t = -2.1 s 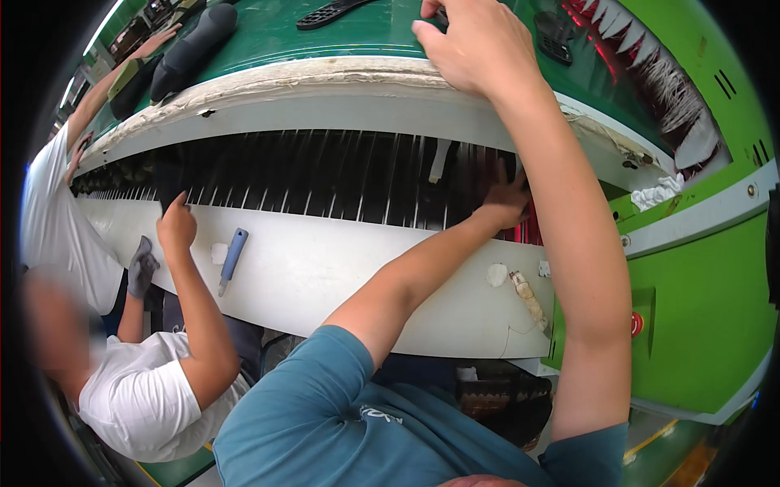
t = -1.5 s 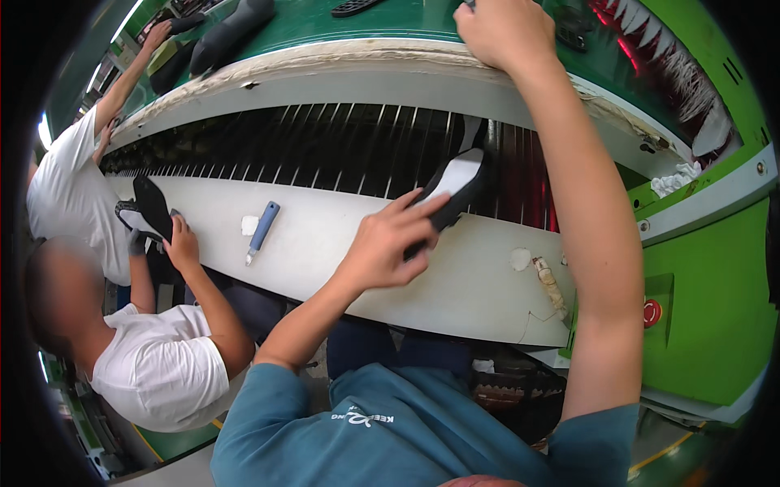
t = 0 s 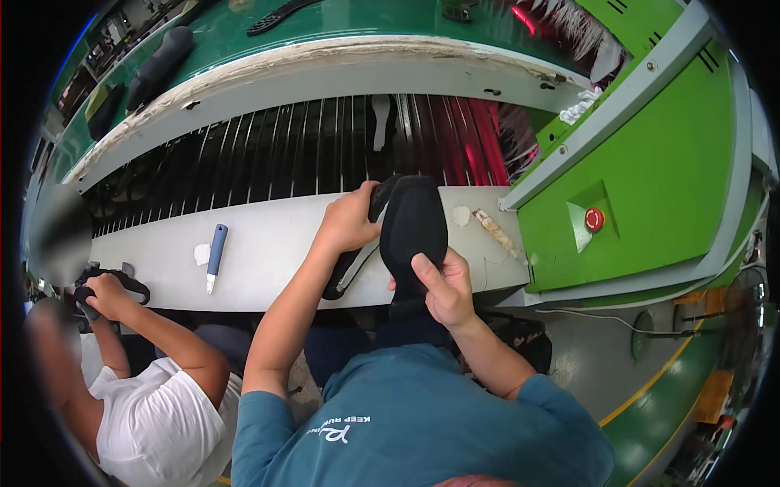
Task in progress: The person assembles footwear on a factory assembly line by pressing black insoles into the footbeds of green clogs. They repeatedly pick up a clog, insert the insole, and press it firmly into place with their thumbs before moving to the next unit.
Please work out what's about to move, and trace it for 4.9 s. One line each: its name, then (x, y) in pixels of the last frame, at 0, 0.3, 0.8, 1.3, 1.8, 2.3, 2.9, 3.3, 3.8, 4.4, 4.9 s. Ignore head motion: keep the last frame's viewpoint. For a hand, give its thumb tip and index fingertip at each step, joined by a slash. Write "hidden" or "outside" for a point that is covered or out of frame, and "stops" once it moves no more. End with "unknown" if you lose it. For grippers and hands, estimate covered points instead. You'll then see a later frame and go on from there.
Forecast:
green and black clog: (362, 241) (358, 228) (327, 258) (327, 259) (328, 259) (324, 263) (319, 270) (327, 280) (337, 251) (343, 239) (311, 279)
black shoe sole: (413, 241) (418, 252) (378, 288) (367, 287) (367, 286) (367, 290) (368, 299) (369, 304) (371, 247) (372, 227) (340, 297)
left hand: (389, 220)/(375, 186) (380, 223)/(358, 185) (309, 241)/(353, 211) (353, 262)/(357, 210) (352, 258)/(358, 211) (346, 259)/(360, 216) (347, 267)/(359, 232) (356, 274)/(365, 239) (296, 198)/(368, 181) (319, 192)/(356, 177) (298, 289)/(324, 249)
right hand: (416, 260)/(402, 252) (420, 262)/(408, 244) (388, 298)/(386, 291) (380, 292)/(379, 295) (380, 294)/(380, 295) (380, 295)/(382, 300) (377, 305)/(388, 310) (380, 302)/(391, 309) (355, 236)/(368, 227) (347, 212)/(367, 208) (343, 302)/(360, 279)

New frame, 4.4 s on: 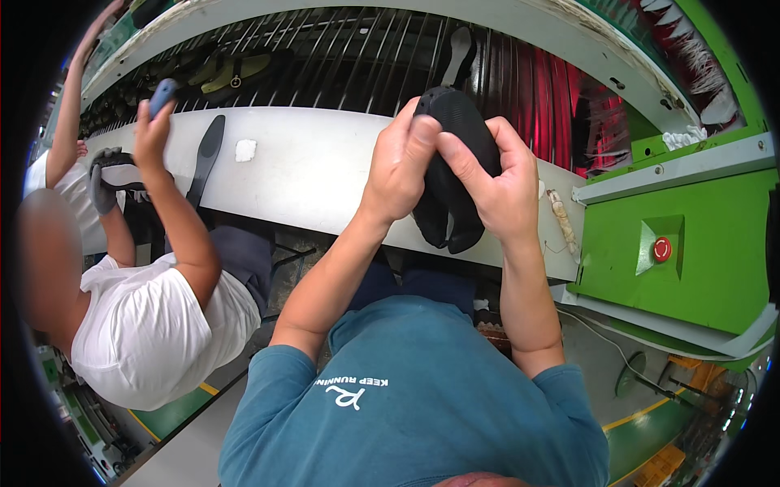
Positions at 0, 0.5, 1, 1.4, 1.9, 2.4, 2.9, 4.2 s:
green and black clog: (439, 170) (394, 214) (384, 228) (392, 230) (422, 237) (456, 254) (451, 248) (410, 196)
black shoe sole: (462, 168) (407, 237) (387, 255) (389, 262) (417, 269) (476, 299) (460, 283) (426, 211)
left hand: (418, 109)/(456, 109) (366, 215)/(403, 175) (352, 249)/(375, 200) (367, 260)/(381, 220) (436, 304)/(434, 237) (480, 317)/(493, 262) (486, 316)/(487, 235) (367, 247)/(362, 233)
right hand: (441, 143)/(459, 146) (406, 243)/(432, 223) (396, 250)/(417, 239) (395, 262)/(425, 249) (432, 279)/(460, 206) (462, 329)/(450, 240) (456, 311)/(445, 209) (452, 191)/(488, 166)

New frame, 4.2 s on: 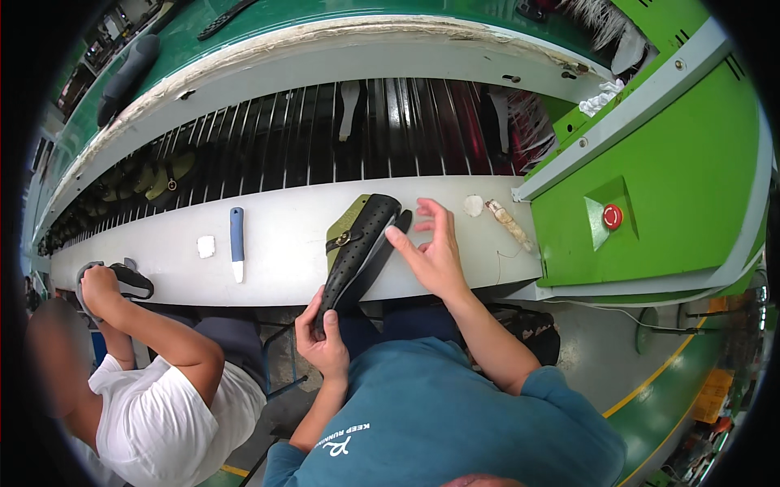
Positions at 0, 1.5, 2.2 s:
green and black clog: (353, 253) (333, 248) (303, 220)
black shoe sole: (373, 263) (391, 276) (330, 234)
left hand: (327, 311)/(320, 300) (355, 246)/(309, 192) (262, 196)/(285, 161)
right hand: (389, 238)/(419, 201) (372, 274)/(390, 255) (313, 249)/(335, 200)

